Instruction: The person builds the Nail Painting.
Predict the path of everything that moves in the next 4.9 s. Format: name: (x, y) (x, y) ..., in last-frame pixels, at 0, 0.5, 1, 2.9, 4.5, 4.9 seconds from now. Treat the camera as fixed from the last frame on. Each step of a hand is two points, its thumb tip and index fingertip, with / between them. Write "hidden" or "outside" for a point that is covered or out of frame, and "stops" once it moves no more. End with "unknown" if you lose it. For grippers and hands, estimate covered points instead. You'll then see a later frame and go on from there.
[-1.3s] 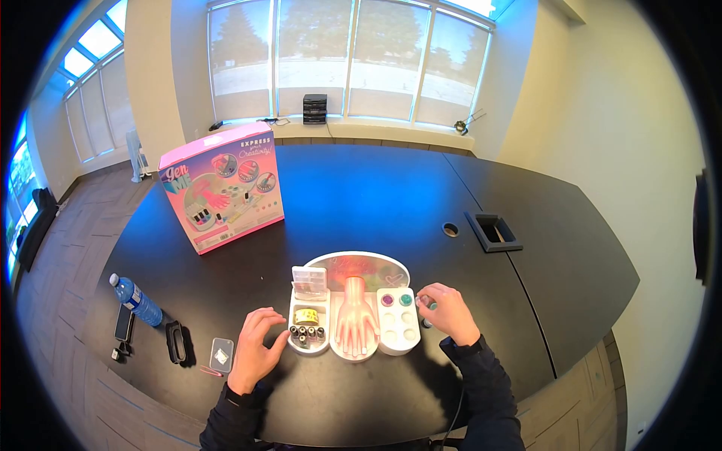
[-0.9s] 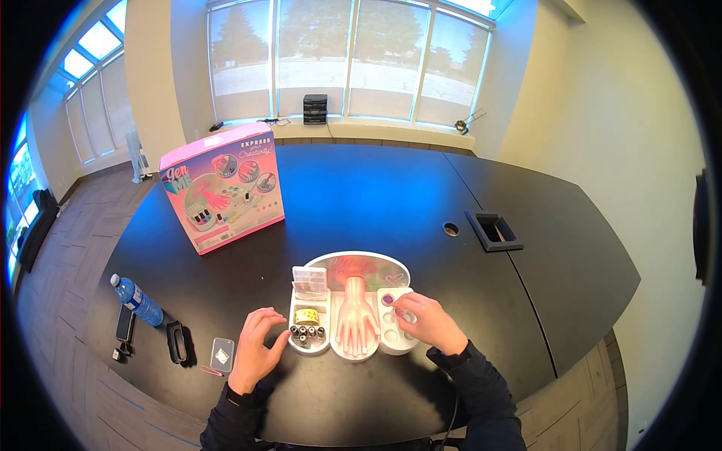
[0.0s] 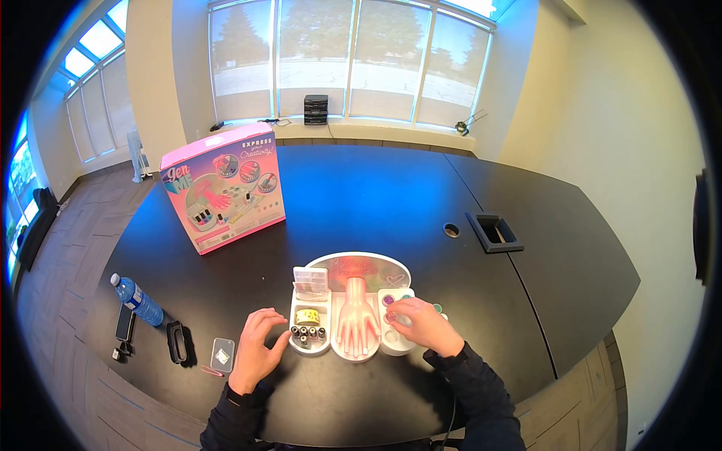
green glitter pot: (438, 308) (438, 308) (435, 310) (408, 316) stops
right hand: (392, 318)/(389, 308) (431, 309)/(427, 299) (437, 314)/(433, 310) (407, 329)/(405, 323) (435, 322)/(431, 314) (420, 326)/(418, 318)

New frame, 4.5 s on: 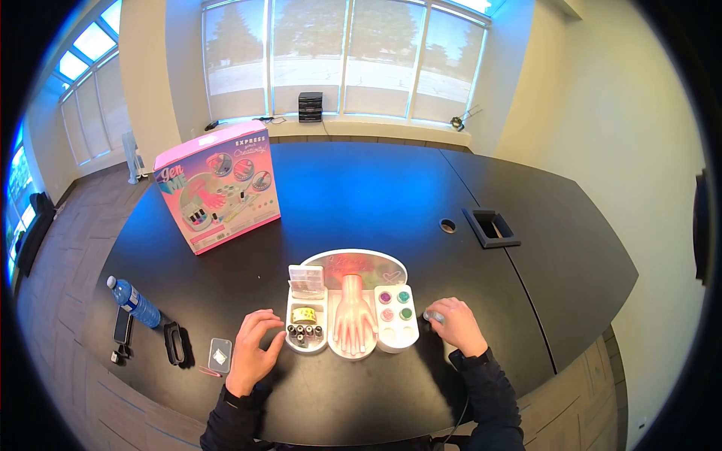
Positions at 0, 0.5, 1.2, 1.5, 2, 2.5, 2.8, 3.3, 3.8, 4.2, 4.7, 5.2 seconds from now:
silver glitter pot: (428, 316) (412, 320) (390, 331) stops
white glitter pot: (439, 317) (439, 317) (439, 317) (439, 317) (439, 317) (439, 317) (438, 315) (425, 321) (411, 330) stops
right hand: (433, 318)/(429, 310) (417, 322)/(415, 315) (393, 336)/(390, 330) (393, 336)/(390, 330) (424, 322)/(421, 313) (440, 317)/(435, 309) (439, 317)/(434, 308) (425, 325)/(422, 314) (412, 336)/(409, 324) (410, 336)/(408, 324) (410, 335)/(409, 325) (418, 333)/(419, 322)

